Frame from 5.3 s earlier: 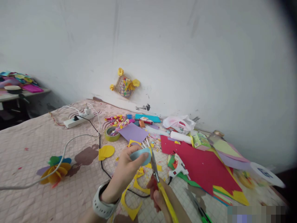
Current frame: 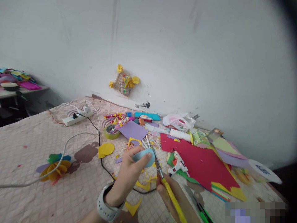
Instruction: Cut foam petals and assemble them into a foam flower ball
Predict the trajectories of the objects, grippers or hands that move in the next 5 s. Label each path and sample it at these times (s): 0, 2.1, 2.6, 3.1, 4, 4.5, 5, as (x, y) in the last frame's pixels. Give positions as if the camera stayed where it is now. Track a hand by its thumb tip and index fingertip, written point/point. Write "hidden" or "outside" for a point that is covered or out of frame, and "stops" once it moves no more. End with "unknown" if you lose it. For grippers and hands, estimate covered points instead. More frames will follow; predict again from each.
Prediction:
scissors with yellow and red handles: (161, 176) (166, 174) (169, 175) (169, 176) hidden hidden (169, 178)
light blue petal template: (146, 157) (149, 164) (149, 165) (149, 165) (150, 166) (150, 166) (149, 163)
left hand: (152, 154)/(147, 161) (157, 161)/(154, 166) (157, 164)/(155, 168) (157, 164)/(156, 168) (158, 165)/(155, 170) (157, 166)/(154, 170) (158, 160)/(150, 167)
right hand: (156, 184)/(154, 189) (164, 188)/(159, 184) (167, 192)/(164, 185) (169, 194)/(164, 183) unknown

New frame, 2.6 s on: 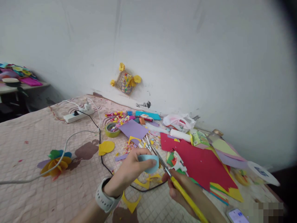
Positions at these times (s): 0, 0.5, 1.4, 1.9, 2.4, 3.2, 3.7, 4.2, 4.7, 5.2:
scissors with yellow and red handles: (169, 173) (169, 175) hidden hidden (169, 177) (164, 211) stops
light blue petal template: (150, 164) (150, 163) (150, 165) (150, 164) (150, 161) (168, 184) (160, 195) (154, 198) (145, 181) (144, 180)
yellow petal cutout: hidden hidden hidden hidden hidden hidden (127, 157) (104, 145) (106, 147) (106, 147)
left hand: (157, 162)/(155, 166) (158, 163)/(157, 167) (159, 163)/(156, 168) (158, 164)/(154, 169) (159, 158)/(151, 165) (173, 189)/(165, 190) (129, 157)/(125, 163) (120, 151)/(120, 153) (141, 179)/(141, 187) (142, 176)/(140, 184)

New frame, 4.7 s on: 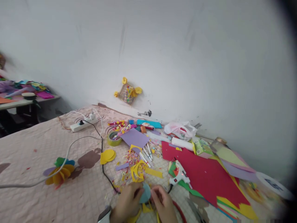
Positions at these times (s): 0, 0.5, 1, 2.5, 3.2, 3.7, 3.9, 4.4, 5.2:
light blue petal template: (145, 193) (144, 191) (119, 161) (111, 164) stops
white hot glue gun: (181, 174) (181, 174) (181, 174) (181, 174) (177, 168) (175, 160) (166, 153) stops
left hand: (142, 189)/(142, 198) (142, 186)/(141, 196) (116, 163)/(117, 166) (137, 183)/(140, 180) (139, 186)/(143, 185) (139, 185)/(142, 184) (137, 184)/(141, 182) (146, 174)/(146, 171) (163, 163)/(160, 160)
right hand: (151, 191)/(150, 197) (149, 191)/(149, 197) (155, 190)/(153, 196) (177, 207)/(177, 193) (175, 181)/(171, 178) (170, 172)/(169, 168) (161, 165)/(159, 159) (161, 164)/(159, 161) (159, 163)/(158, 158)

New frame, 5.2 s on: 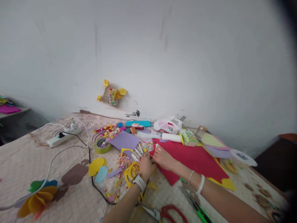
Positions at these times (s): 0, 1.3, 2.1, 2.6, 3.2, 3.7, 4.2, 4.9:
white hot glue gun: (155, 150) (150, 153) stops
large red sheet: (193, 158) (188, 158) (186, 151) (190, 151) stops
green sheet offcut: (168, 166) (168, 166) (168, 166) (183, 169) (180, 157) (176, 156) (178, 153) (180, 148)
large yellow sheet: (226, 183) (226, 183) (226, 183) (226, 183) (226, 183) (226, 183) (212, 176) (196, 169)
left hand: (156, 160)/(152, 158) (149, 159)/(145, 157) (163, 208)/(168, 202) (164, 213)/(169, 210) (164, 212)/(168, 207) (162, 211)/(168, 206) (161, 210)/(167, 204) (161, 209)/(166, 204)
right hand: (152, 162)/(150, 157) (206, 159)/(206, 157) (194, 161)/(193, 155) (193, 176)/(193, 168) (193, 165)/(193, 160) (187, 169)/(185, 164) unknown

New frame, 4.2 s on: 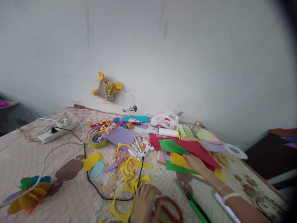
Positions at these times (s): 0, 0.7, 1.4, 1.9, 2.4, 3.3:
green sheet offcut: (174, 147) (176, 142) (165, 163) stops
large yellow sheet: (198, 167) (191, 162) (209, 170) (134, 202) (133, 177) (135, 178)
left hand: (156, 200)/(161, 195) (155, 199)/(160, 195) (165, 207)/(161, 182) (142, 218)/(140, 187) (115, 162)/(115, 153) (91, 177)/(89, 173)

